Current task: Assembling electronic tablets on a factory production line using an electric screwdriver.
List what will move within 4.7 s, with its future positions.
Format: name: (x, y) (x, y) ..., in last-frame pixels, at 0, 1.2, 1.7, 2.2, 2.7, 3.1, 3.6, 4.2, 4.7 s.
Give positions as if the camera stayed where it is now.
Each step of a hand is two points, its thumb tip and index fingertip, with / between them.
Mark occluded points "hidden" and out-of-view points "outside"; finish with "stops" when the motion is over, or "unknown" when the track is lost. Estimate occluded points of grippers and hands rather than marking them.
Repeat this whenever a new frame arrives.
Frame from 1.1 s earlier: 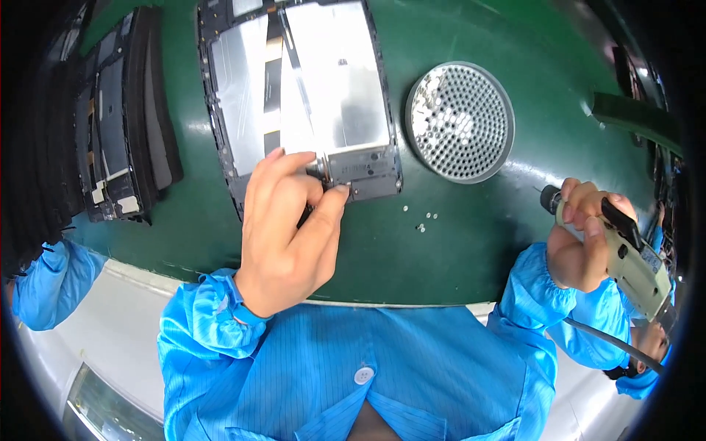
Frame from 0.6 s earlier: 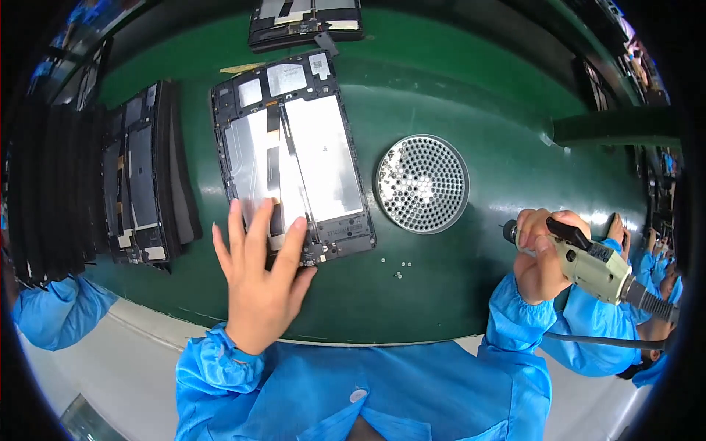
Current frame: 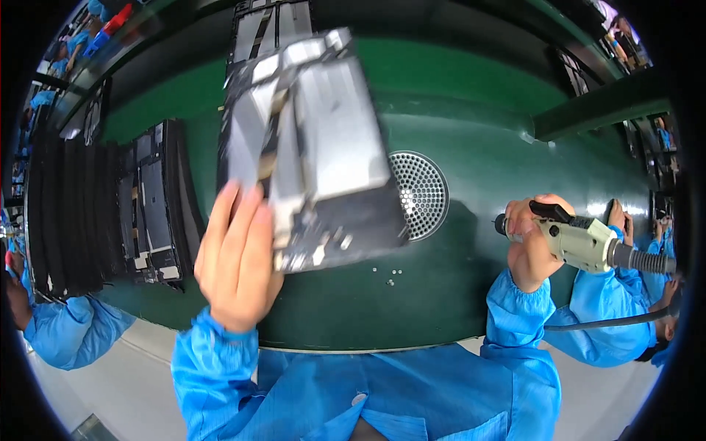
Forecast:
open tablet assembly with silver backing: (309, 154) (353, 39) (353, 39) hidden hidden hidden hidden hidden hidden
open tablet assembly with silver backing: (271, 26) (249, 22) (268, 174) (278, 203) (269, 209) (274, 202) (284, 198) (284, 198) (280, 203)
beige electric screwdriver: (568, 240) (563, 223) (571, 222) (570, 220) (562, 218) (567, 211) (500, 216) (480, 210) (487, 211)
left hand: (259, 224)/(265, 200) (227, 64)/(243, 30) (255, 236)/(257, 204) (306, 294)/(319, 278) (321, 273)/(317, 260) (316, 278)/(322, 256) (334, 290)/(344, 272) (336, 289)/(349, 275) (337, 285)/(347, 272)
right hand: (525, 221)/(543, 197) (530, 207)/(547, 187) (537, 204)/(546, 181) (537, 203)/(545, 176) (530, 202)/(535, 176) (542, 188)/(547, 162) (459, 213)/(477, 164) (448, 211)/(464, 161) (449, 207)/(465, 154)

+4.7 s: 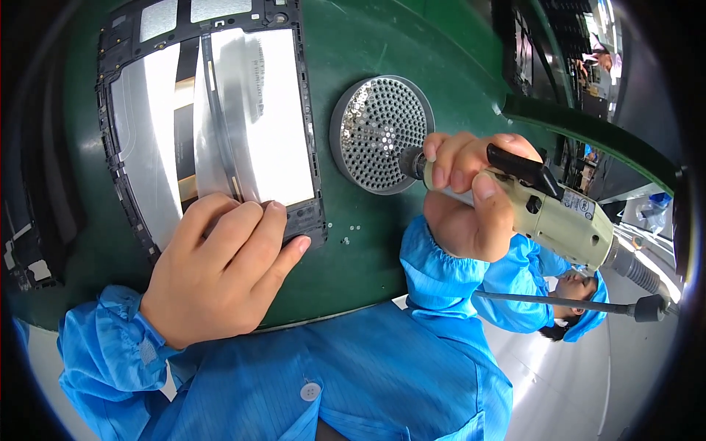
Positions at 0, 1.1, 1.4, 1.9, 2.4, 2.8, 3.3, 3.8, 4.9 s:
open tablet assembly with silver backing: (210, 123) (215, 139) (217, 141) (216, 138) (216, 138) (215, 139) (217, 139) (212, 129) (207, 127)
beige electric screwdriver: (532, 209) (472, 324) (437, 369) (445, 372) (444, 365) (438, 366) (437, 366) (489, 339) (531, 200)
left hand: (270, 250)/(288, 232) (273, 268)/(292, 239) (275, 266)/(292, 237) (278, 261)/(295, 238) (276, 263)/(293, 238) (276, 261)/(293, 237) (277, 261)/(294, 237) (268, 266)/(287, 241) (264, 259)/(273, 245)

